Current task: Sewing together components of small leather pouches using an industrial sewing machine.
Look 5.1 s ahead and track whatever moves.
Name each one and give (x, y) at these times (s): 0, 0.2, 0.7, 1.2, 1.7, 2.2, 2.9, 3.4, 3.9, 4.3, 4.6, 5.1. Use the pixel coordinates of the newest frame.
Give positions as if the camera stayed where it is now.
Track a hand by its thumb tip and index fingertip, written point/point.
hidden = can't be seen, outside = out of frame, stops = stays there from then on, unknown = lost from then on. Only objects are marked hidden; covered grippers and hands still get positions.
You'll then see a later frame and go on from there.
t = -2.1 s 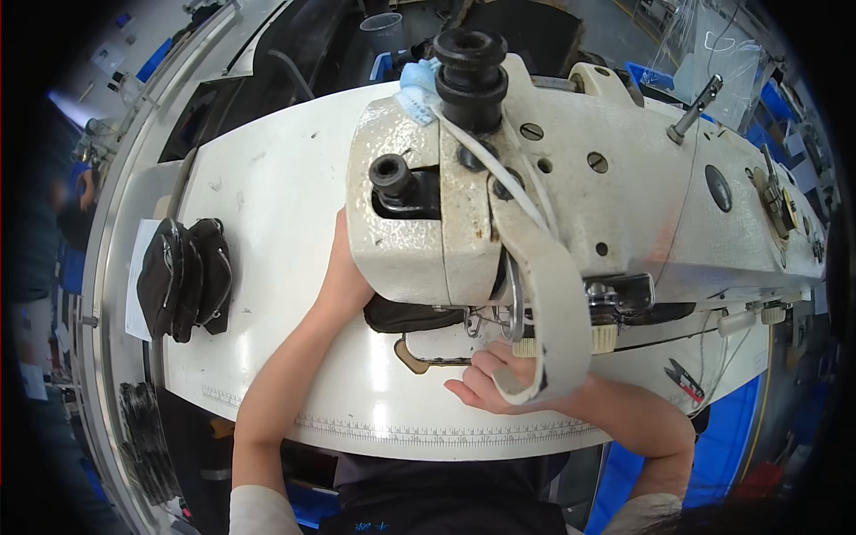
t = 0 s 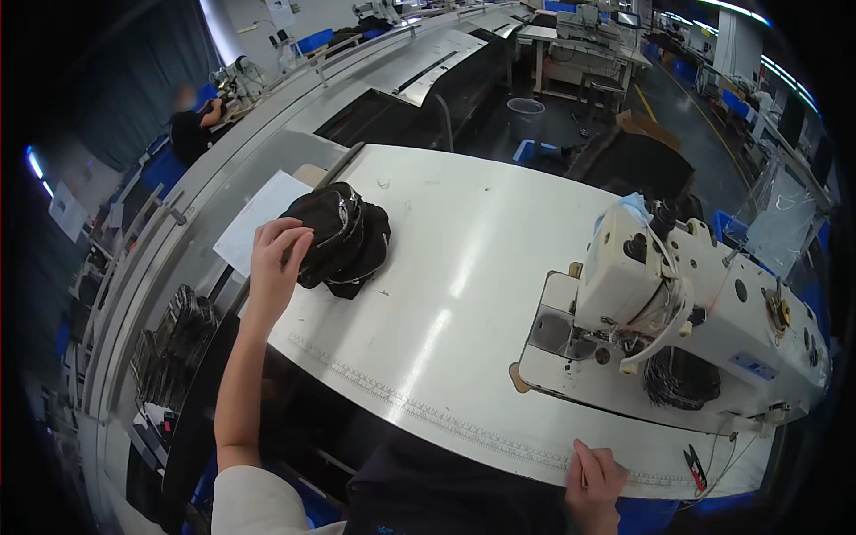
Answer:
black zippered pouch: (318, 223) (319, 221) (298, 172) (509, 450) (510, 458) (503, 456) (513, 456) (488, 421) (485, 380) (497, 377) stops
left hand: (304, 242)/(301, 232) (329, 252)/(323, 238) (313, 198)/(304, 203) (510, 424)/(523, 402) (498, 427)/(499, 434) (502, 424)/(496, 436) (485, 444)/(477, 445) (457, 378)/(459, 389) (483, 435)/(512, 415) (497, 429)/(520, 410) (490, 426)/(513, 409) (490, 427)/(516, 408)
right hand: (585, 458)/(583, 445) (559, 465)/(562, 442) (549, 457)/(550, 436) (540, 447)/(535, 419) (542, 462)/(536, 455) (535, 446)/(529, 447) (555, 443)/(548, 448) (546, 430)/(538, 424) (531, 387)/(526, 386) (554, 383)/(558, 379) (685, 389)/(689, 373) (685, 394)/(685, 383)

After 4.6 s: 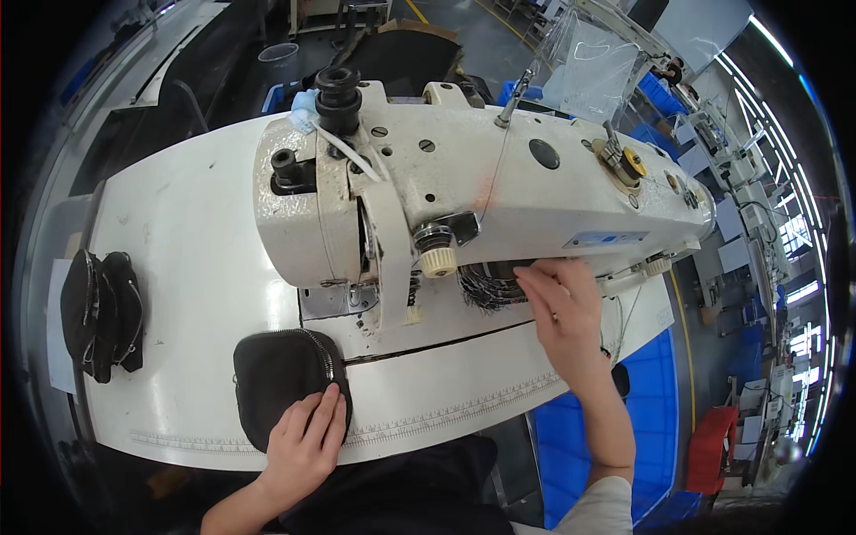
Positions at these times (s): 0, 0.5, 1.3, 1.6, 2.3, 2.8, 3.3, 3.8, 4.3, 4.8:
black zippered pouch: (288, 384) (290, 383) (193, 351) (279, 336) (279, 358) (279, 357) (276, 345) (269, 350) (260, 328) (266, 329)
plaid fabric lining panel: (508, 277) (508, 275) (333, 377) (327, 389) hidden hidden hidden hidden hidden hidden
left hand: (327, 429)/(335, 402) (327, 429)/(337, 399) (215, 399)/(222, 353) (299, 387)/(319, 343) (324, 393)/(334, 351) (324, 391)/(335, 352) (338, 350)/(349, 325) (338, 350)/(348, 325) (330, 346)/(334, 324) (320, 339)/(333, 327)
right hand: (524, 292)/(518, 274) (528, 290)/(522, 279) (392, 440)/(376, 393) (354, 422)/(344, 373) (373, 419)/(364, 390) (379, 413)/(382, 400) (370, 374)/(369, 363) (369, 382)/(379, 377) (371, 365)/(373, 347) (370, 351)/(347, 329)

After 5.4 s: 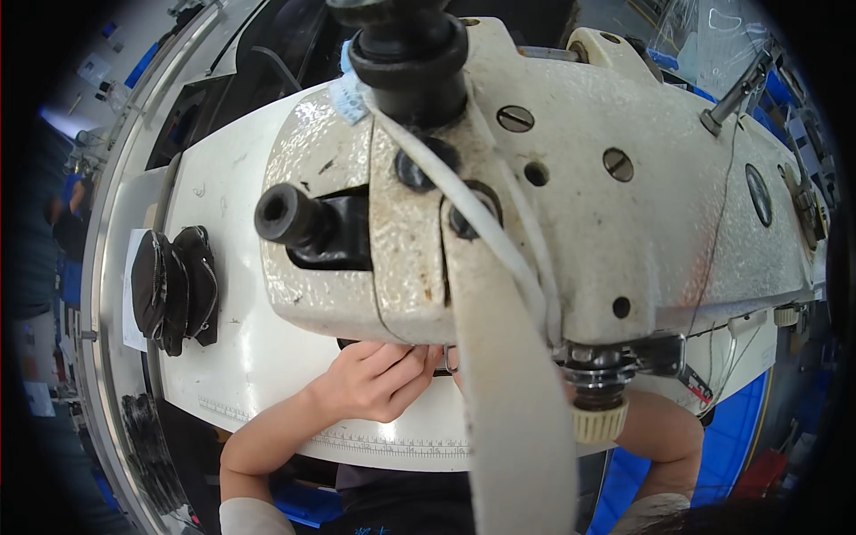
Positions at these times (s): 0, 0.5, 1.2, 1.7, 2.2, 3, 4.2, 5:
black zippered pouch: (348, 344) (345, 334) hidden hidden (346, 317) (361, 310) (343, 336) (340, 345)
left hand: (415, 359)/(428, 350) (411, 355)/(429, 346) (408, 373)/(439, 351) (400, 344)/(419, 327) (422, 345)/(438, 321) (428, 359)/(438, 330) (406, 368)/(429, 345) (418, 373)/(445, 347)
right hand: (479, 378)/(474, 372) (495, 380)/(499, 372) (489, 381)/(491, 372) (496, 351)/(496, 347) (502, 352)/(496, 338) (495, 364)/(483, 346) (472, 392)/(463, 369) (473, 395)/(459, 373)

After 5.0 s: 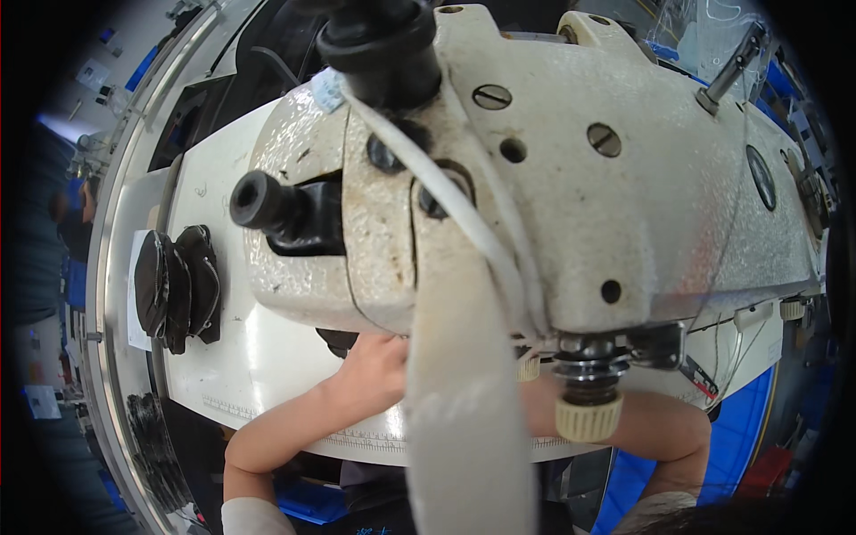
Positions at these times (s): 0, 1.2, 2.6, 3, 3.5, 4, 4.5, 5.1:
black zippered pouch: (340, 341) (339, 314) hidden (330, 331) (332, 332) (334, 330) (335, 328) (370, 335)
left hand: (419, 368)/(444, 342) (408, 340)/(424, 333) (410, 366)/(433, 355) (410, 356)/(435, 341) (402, 355)/(429, 343) (398, 348)/(421, 331) (415, 342)/(423, 326) (444, 346)/(450, 318)
right hand: (474, 390)/(459, 368) (469, 343)/(454, 326) (479, 377)/(478, 370) (498, 386)/(511, 380) (502, 385)/(506, 375) (484, 345)/(487, 340) (494, 347)/(502, 345) (495, 340)/(490, 332)

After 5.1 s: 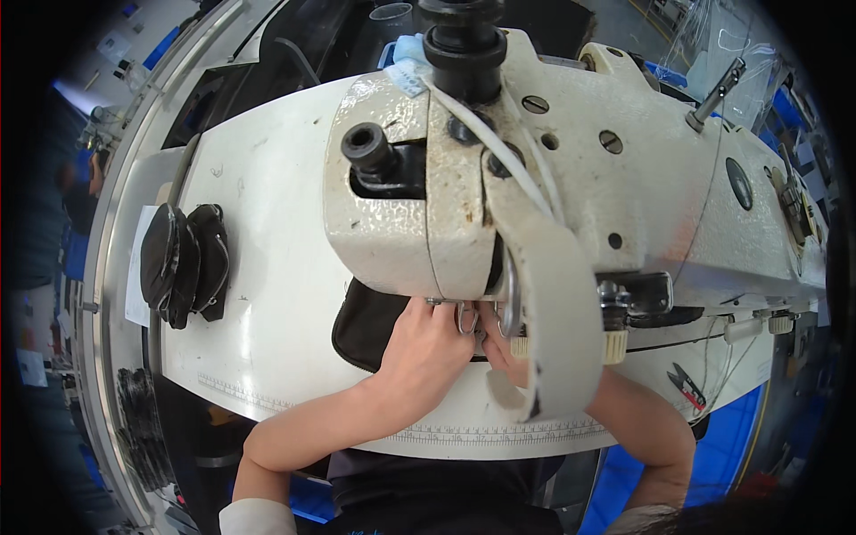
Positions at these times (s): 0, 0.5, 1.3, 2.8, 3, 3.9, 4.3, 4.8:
black zippered pouch: (379, 324) (384, 296) (358, 336) (419, 319) (418, 322) (354, 320) hidden hidden
left hand: (449, 340)/(457, 313) (420, 340)/(438, 309) (427, 377)/(451, 340) (404, 331)/(425, 315) (425, 345)/(440, 323) (413, 351)/(443, 335) (405, 323)/(419, 305) (442, 308)/(426, 293)
right hand: (498, 338)/(494, 330) (452, 366)/(450, 345) (471, 410)/(475, 393) (466, 332)/(463, 318) (472, 328)/(470, 314) (487, 382)/(477, 356) (487, 335)/(478, 322) (486, 339)/(478, 319)

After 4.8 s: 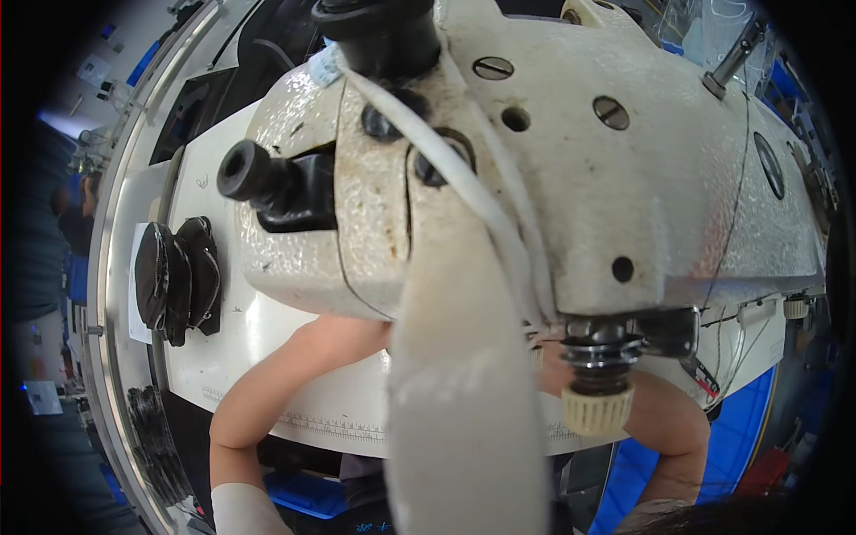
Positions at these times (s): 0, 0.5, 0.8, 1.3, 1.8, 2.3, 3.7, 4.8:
black zippered pouch: hidden hidden (326, 316) (328, 319) (342, 316) (335, 341) hidden hidden
left hand: (433, 307)/(416, 291) (439, 310)/(426, 294) (424, 335)/(434, 306) (427, 350)/(430, 313) (416, 344)/(409, 329) (423, 363)/(425, 346) (420, 359)/(424, 343) (424, 313)/(407, 301)
right hand: (483, 335)/(473, 315) (484, 343)/(481, 340) (486, 341)/(488, 344) (469, 345)/(465, 331) (479, 369)/(478, 361) (480, 379)/(486, 377) (486, 372)/(490, 366) (477, 335)/(485, 331)

